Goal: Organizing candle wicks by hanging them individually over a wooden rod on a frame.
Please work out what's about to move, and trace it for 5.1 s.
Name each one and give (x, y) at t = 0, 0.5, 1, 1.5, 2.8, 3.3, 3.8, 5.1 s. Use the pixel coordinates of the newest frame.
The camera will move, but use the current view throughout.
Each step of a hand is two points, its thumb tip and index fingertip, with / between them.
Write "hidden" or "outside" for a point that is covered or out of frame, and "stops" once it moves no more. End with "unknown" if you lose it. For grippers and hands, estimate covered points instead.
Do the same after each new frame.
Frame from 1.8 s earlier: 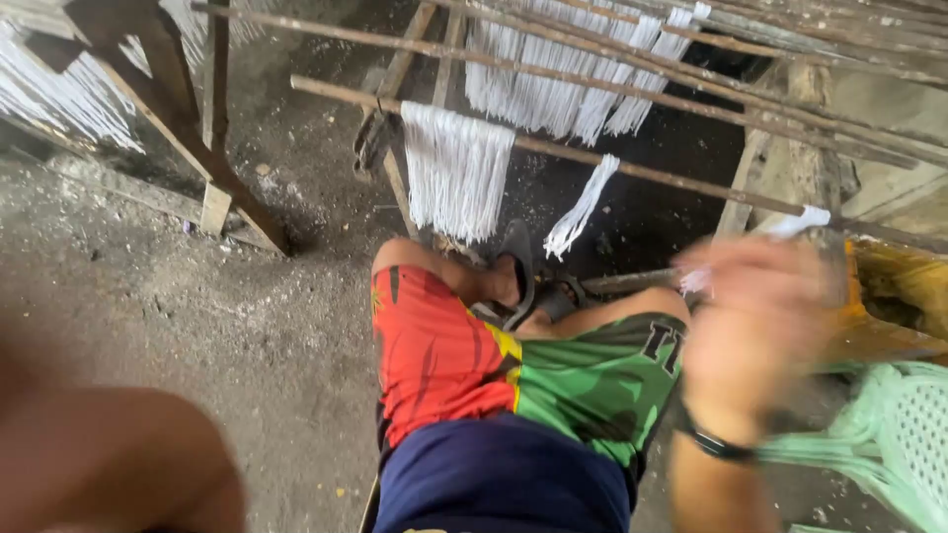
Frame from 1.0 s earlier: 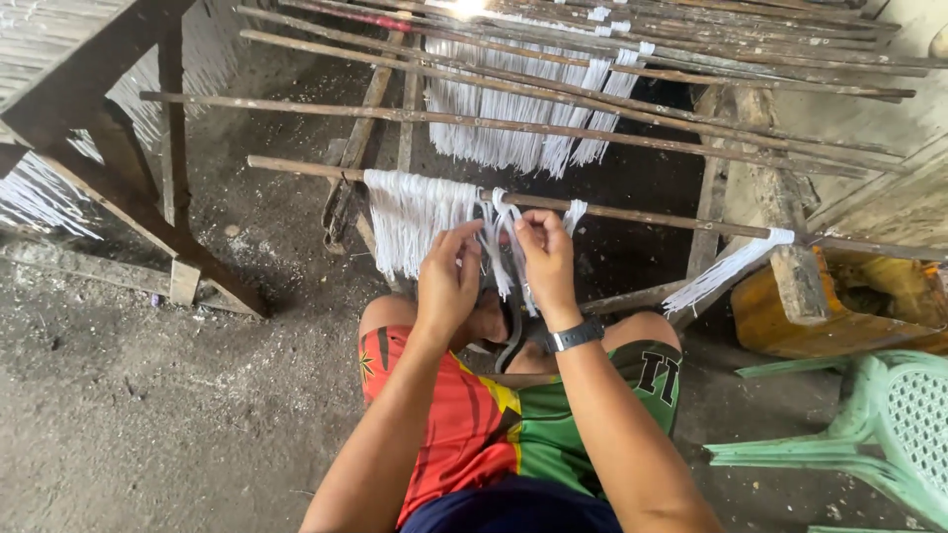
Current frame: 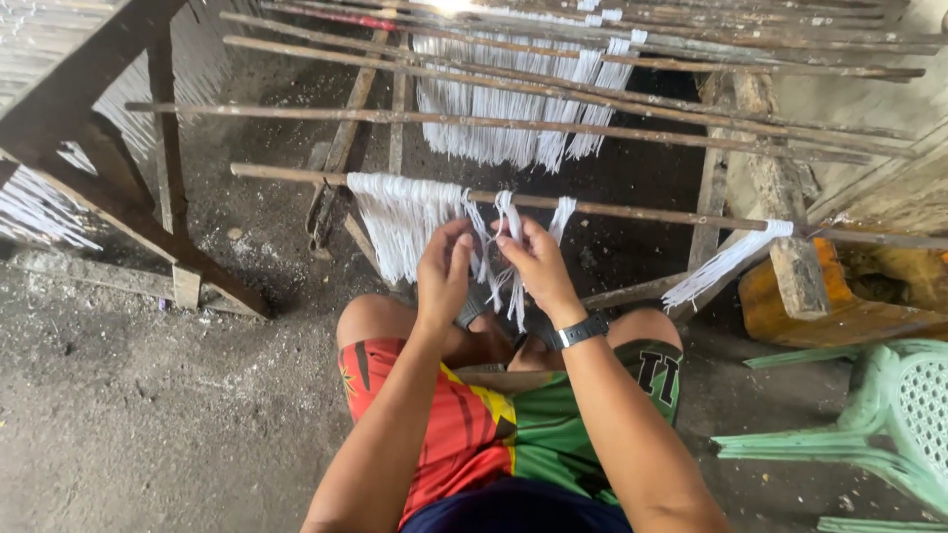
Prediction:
loose bunch of white wicks: (508, 255) (501, 260) (492, 263) (493, 261) (504, 256) (504, 255) (520, 262) (524, 266)
left hand: (463, 237)/(465, 222) (484, 271)/(478, 270) (463, 271)/(464, 270) (485, 339)/(476, 341) (502, 235)/(500, 220) (485, 226)/(493, 226) (484, 293)/(473, 275) (474, 315)/(485, 308)
right hand: (497, 238)/(497, 227) (482, 260)/(485, 253) (484, 260)/(485, 258) (485, 271)/(484, 255) (512, 226)/(509, 229) (539, 222)/(535, 223) (516, 273)/(515, 263) (520, 282)/(511, 275)

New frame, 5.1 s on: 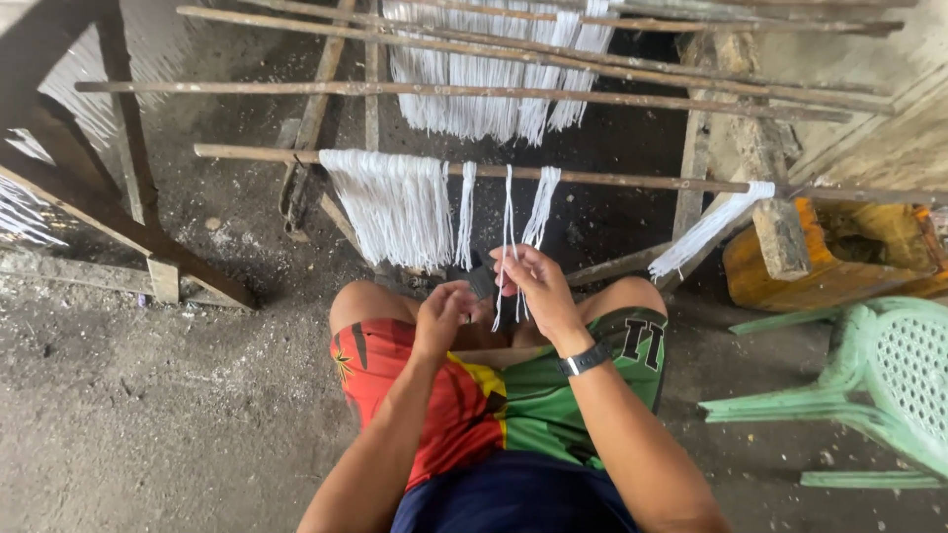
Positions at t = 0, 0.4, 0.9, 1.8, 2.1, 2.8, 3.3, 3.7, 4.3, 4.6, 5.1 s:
small bundle of white wicks: (541, 207) (541, 207) (541, 207) (541, 207) (541, 207) (541, 207) (541, 207) (541, 207) (541, 207) (537, 227) (540, 249)
loose bunch of white wicks: (508, 244) (508, 227) (507, 251) (549, 212) (500, 246) (500, 250) (506, 255) (512, 241) (482, 213) stops
left hand: (461, 297)/(472, 289) (468, 282)/(485, 288) (490, 311)/(501, 308) (459, 260)/(476, 264) (482, 296)/(500, 293) (485, 306)/(488, 308) (495, 278)/(494, 282) (507, 299)/(508, 297) (481, 230)/(490, 226) (474, 242)/(483, 238) (477, 243)/(484, 244)
right hand: (504, 260)/(496, 254) (520, 258)/(507, 253) (506, 268)/(502, 276) (569, 233)/(558, 226) (490, 270)/(487, 264) (496, 276)/(493, 270) (529, 277)/(515, 266) (516, 245)/(502, 236) (535, 232)/(547, 215) (537, 218)/(531, 212) (538, 244)/(536, 227)

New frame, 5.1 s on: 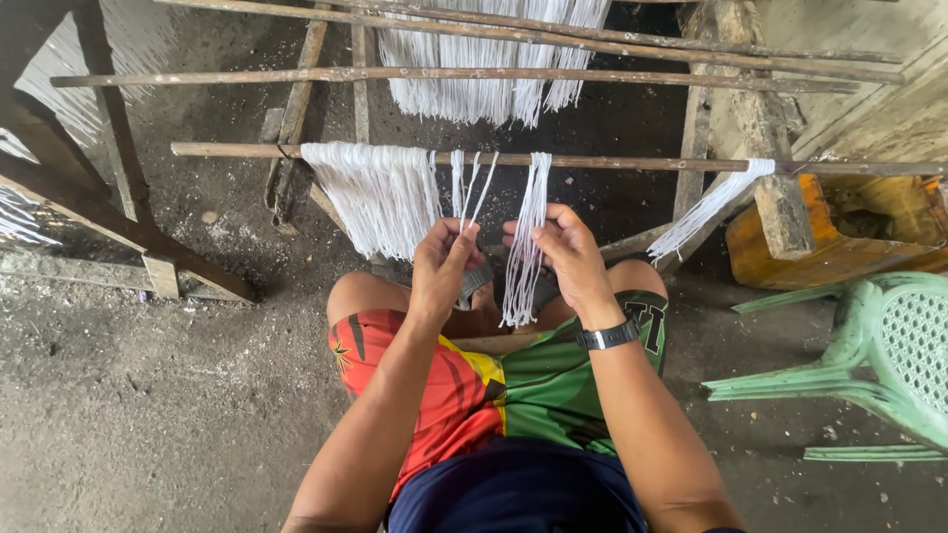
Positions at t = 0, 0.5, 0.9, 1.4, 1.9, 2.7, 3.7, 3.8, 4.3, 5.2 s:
small bundle of white wicks: (526, 237) (529, 239) (585, 201) (575, 197) stops
loose bunch of white wicks: (474, 195) (477, 196) (481, 201) (487, 214) (485, 227) (486, 229) (490, 227) (490, 227) (490, 219) (478, 218)
left hand: (470, 229)/(477, 230) (473, 232)/(480, 231) (477, 243)/(491, 244) (450, 224)/(446, 209) (464, 217)/(461, 221) (459, 222)/(461, 227) (474, 241)/(470, 245) (469, 238)/(471, 247) (434, 228)/(445, 239) (450, 224)/(451, 229)
right hand: (532, 229)/(529, 211) (541, 229)/(532, 209) (592, 205)/(608, 187) (476, 177)/(474, 178) (499, 176)/(496, 175) (475, 202)/(474, 196) (478, 215)/(480, 214) (480, 215)/(482, 213) (487, 217)/(488, 215) (464, 194)/(468, 189)

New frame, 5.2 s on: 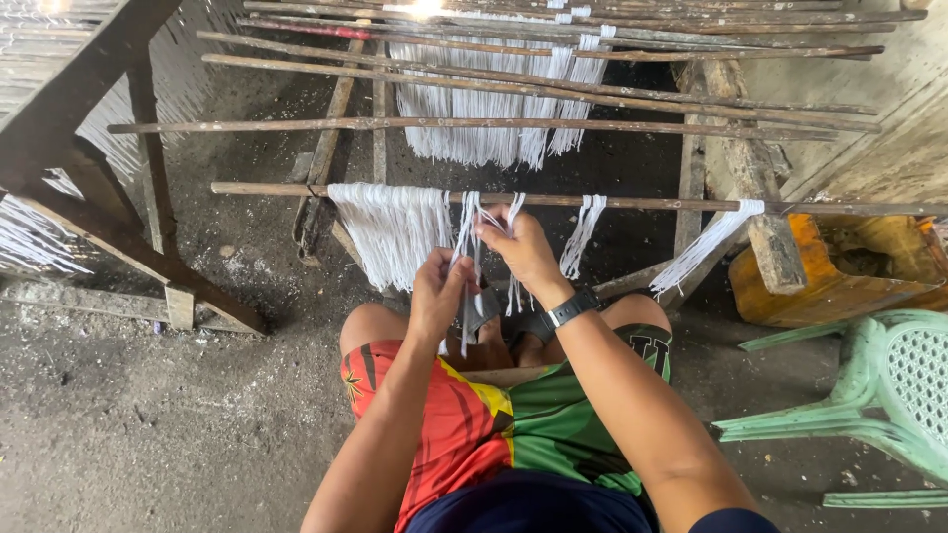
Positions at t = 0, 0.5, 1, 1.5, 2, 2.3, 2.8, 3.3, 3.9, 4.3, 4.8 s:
loose bunch of white wicks: (489, 252) (496, 248) (495, 249) (500, 249) (502, 253) (497, 242) (502, 248) (504, 248) (500, 242) (525, 241) (537, 265)
left hand: (463, 257)/(464, 262) (463, 259)/(468, 241) (510, 306)/(500, 273) (482, 321)/(482, 318) (484, 269)/(480, 272) (438, 266)/(442, 268) (478, 257)/(478, 258) (483, 240)/(489, 243) (478, 243)/(490, 256) (436, 249)/(440, 248) (522, 257)/(516, 230)
right hand: (475, 229)/(479, 225) (484, 232)/(487, 230) (483, 230)/(486, 241) (492, 236)/(493, 235) (494, 239)/(496, 242) (502, 239)/(502, 242) (499, 251)/(507, 245) (508, 249)/(508, 235) (494, 238)/(487, 226) (518, 227)/(508, 228) (541, 253)/(528, 246)

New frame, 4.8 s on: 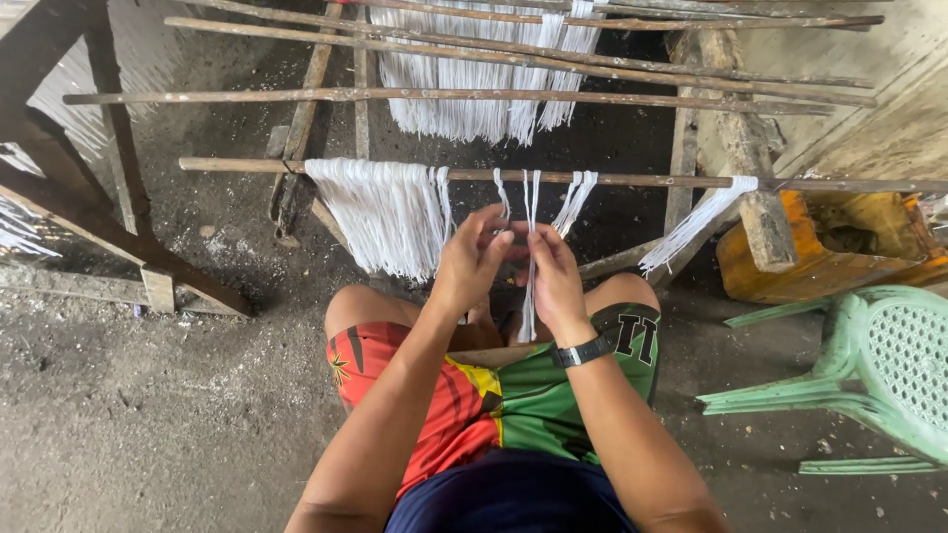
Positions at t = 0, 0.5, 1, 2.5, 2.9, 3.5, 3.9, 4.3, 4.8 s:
long wooden rod: (450, 93) (450, 93) (450, 93) (440, 86) (438, 112) (519, 332) (521, 323) (521, 339) (518, 352)
tight bundle of white wicks: (699, 222) (699, 222) (699, 222) (699, 222) (699, 222) (701, 227) (695, 232) (710, 243) (703, 235)
small bundle of white wicks: (572, 206) (572, 206) (572, 206) (559, 213) (558, 224) stops
left hand: (511, 237)/(505, 209) (503, 211)/(491, 192) (497, 228)/(502, 212) (439, 117)/(432, 82) (359, 157)/(346, 151) (443, 428)/(459, 421) (443, 401)/(453, 402) (442, 401)/(450, 401) (457, 399)/(467, 411)
right hand: (531, 232)/(517, 225) (540, 235)/(543, 229) (542, 241)/(546, 234) (574, 180)/(577, 162) (583, 193)/(585, 164) (768, 176)/(768, 177) (741, 182)/(765, 188) (738, 184)/(766, 194) (761, 180)/(769, 188)

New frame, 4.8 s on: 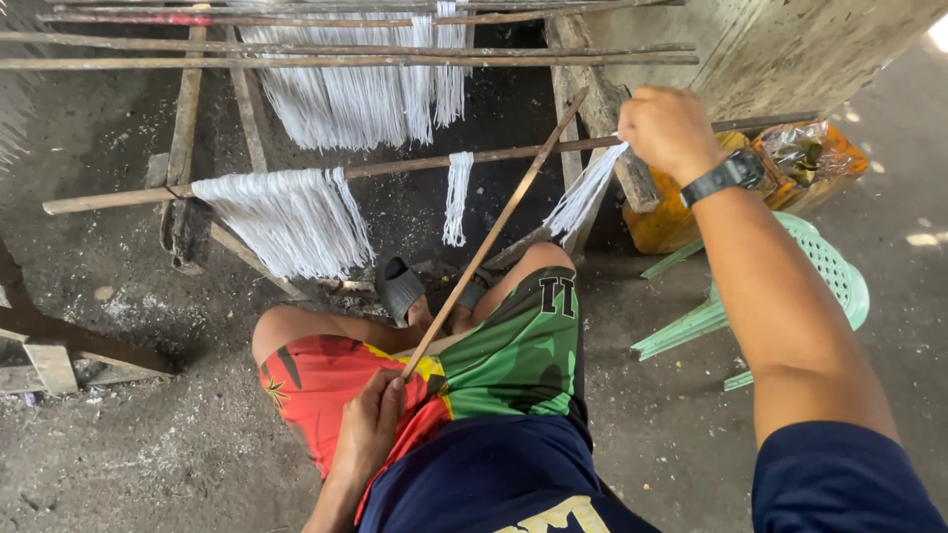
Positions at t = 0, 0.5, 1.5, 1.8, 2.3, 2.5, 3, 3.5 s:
long wooden rod: (441, 318) (449, 324) (451, 321) (444, 323) (466, 328) (472, 326) (498, 314) (487, 286)
tight bundle of white wicks: (587, 188) (583, 163) (585, 174) (583, 171) (592, 175) (591, 174) (594, 171) (600, 151)
left hand: (398, 380)/(410, 390) (402, 384)/(407, 385) (402, 382)/(400, 378) (401, 379)/(394, 371) (426, 372)/(436, 392) (435, 378)/(442, 391) (466, 356)/(471, 369) (446, 347)/(451, 357)
right hand: (618, 131)/(627, 136) (620, 121)/(618, 129) (628, 118)/(627, 131) (631, 117)/(631, 123) (644, 115)/(637, 114) (653, 122)/(641, 113) (638, 126)/(631, 111) (608, 168)/(640, 138)

